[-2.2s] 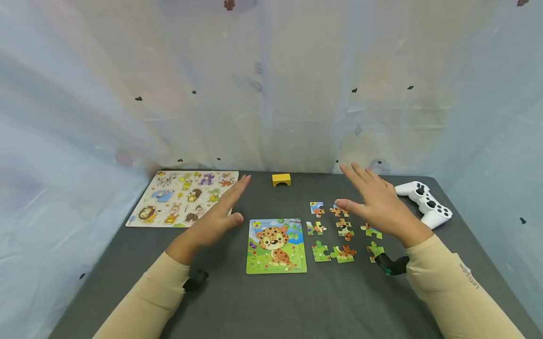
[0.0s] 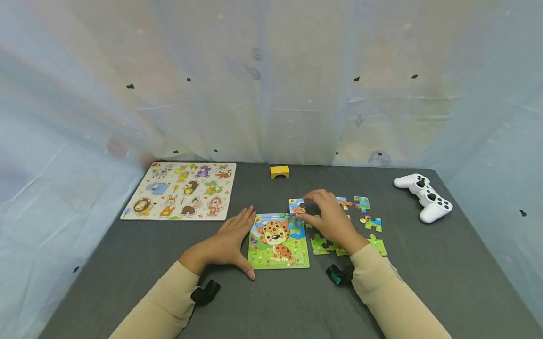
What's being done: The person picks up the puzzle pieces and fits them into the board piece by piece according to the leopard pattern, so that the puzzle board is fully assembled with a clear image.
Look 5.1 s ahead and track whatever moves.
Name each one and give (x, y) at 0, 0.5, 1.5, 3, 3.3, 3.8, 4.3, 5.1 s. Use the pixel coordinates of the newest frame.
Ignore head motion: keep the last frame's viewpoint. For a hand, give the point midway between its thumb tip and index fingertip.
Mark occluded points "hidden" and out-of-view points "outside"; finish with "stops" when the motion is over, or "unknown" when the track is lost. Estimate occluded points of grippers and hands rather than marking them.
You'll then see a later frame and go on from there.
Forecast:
sky and leopard ear corner puzzle piece: (297, 206) (268, 226) (264, 221) stops
leopard forehead puzzle piece: (344, 202) (344, 202) (344, 202) (344, 202) (344, 202) (344, 202) (341, 203) (330, 195)
right hand: (297, 210) (279, 234) (256, 241) (350, 174) (366, 172) (355, 188) (344, 203) (335, 192)

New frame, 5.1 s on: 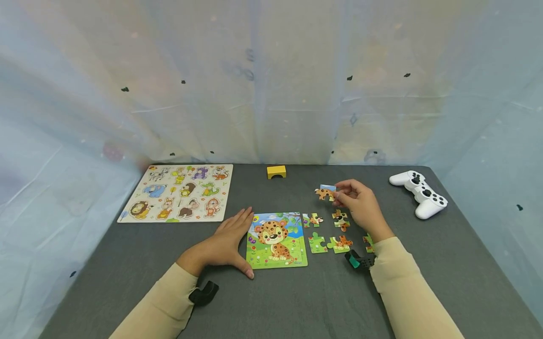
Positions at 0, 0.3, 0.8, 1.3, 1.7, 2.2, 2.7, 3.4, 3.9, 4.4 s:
leopard forehead puzzle piece: (327, 193) (309, 201) (284, 218) (277, 223) stops
right hand: (332, 191) (314, 198) (288, 214) (279, 218) (274, 223) (265, 242) (265, 236) (304, 190) (352, 166) (383, 163)

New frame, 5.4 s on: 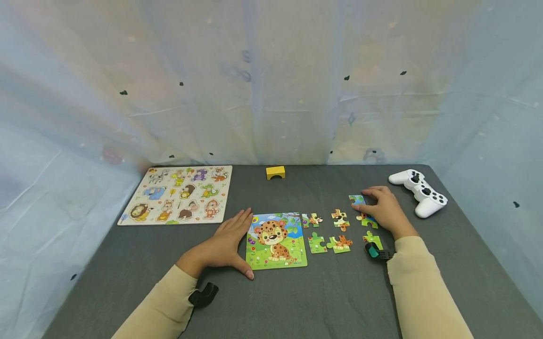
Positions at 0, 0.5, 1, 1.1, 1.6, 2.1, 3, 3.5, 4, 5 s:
blue and green corner puzzle piece: (357, 201) (357, 198) (341, 195) (334, 196) (305, 212) (292, 221) (291, 218) (291, 217) (291, 222) (291, 222)
right hand: (355, 199) (358, 193) (341, 189) (335, 191) (306, 208) (292, 217) (282, 237) (278, 238) (282, 230) (315, 207)

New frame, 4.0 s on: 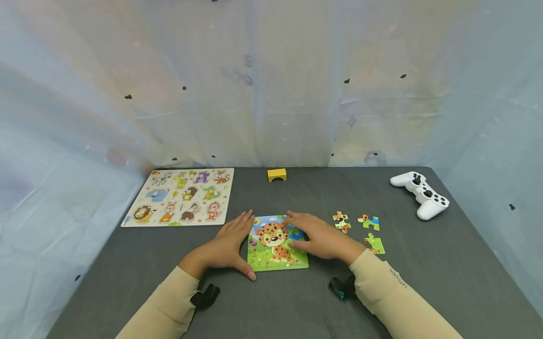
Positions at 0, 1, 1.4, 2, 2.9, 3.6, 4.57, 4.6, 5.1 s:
leopard cheek and grass puzzle piece: (313, 221) (313, 221) (313, 222) (309, 223) (268, 239) (260, 241) stops
right hand: (283, 232) (316, 209) (312, 223) (309, 221) (270, 240) (260, 254) (258, 257) (258, 257) (263, 252)

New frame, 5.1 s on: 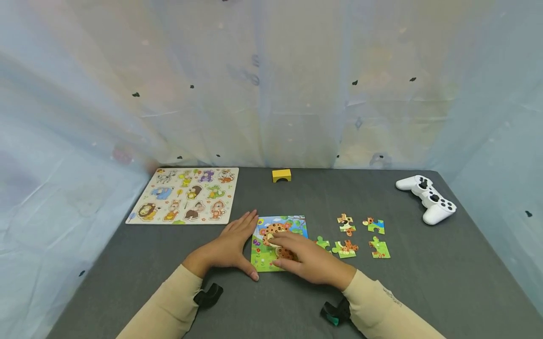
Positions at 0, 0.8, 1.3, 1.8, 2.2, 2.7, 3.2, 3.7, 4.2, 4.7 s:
leopard muzzle puzzle piece: (346, 224) (346, 224) (346, 224) (346, 224) (346, 223) (346, 223) (345, 222) (336, 227) (314, 238) (290, 241)
right hand: (267, 253) (321, 215) (361, 194) (364, 200) (343, 222) (345, 222) (346, 219) (337, 222) (315, 234) (293, 239)

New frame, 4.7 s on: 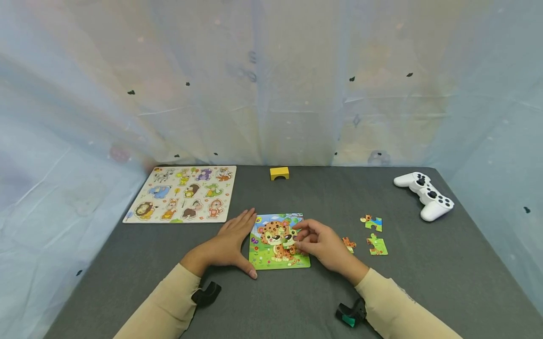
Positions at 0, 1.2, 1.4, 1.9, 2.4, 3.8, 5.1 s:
pond and grass edge puzzle piece: (372, 223) (372, 223) (372, 223) (372, 223) (372, 223) (371, 222) (348, 235)
right hand: (291, 237) (275, 253) (274, 253) (282, 239) (328, 219) (371, 214) (338, 232)

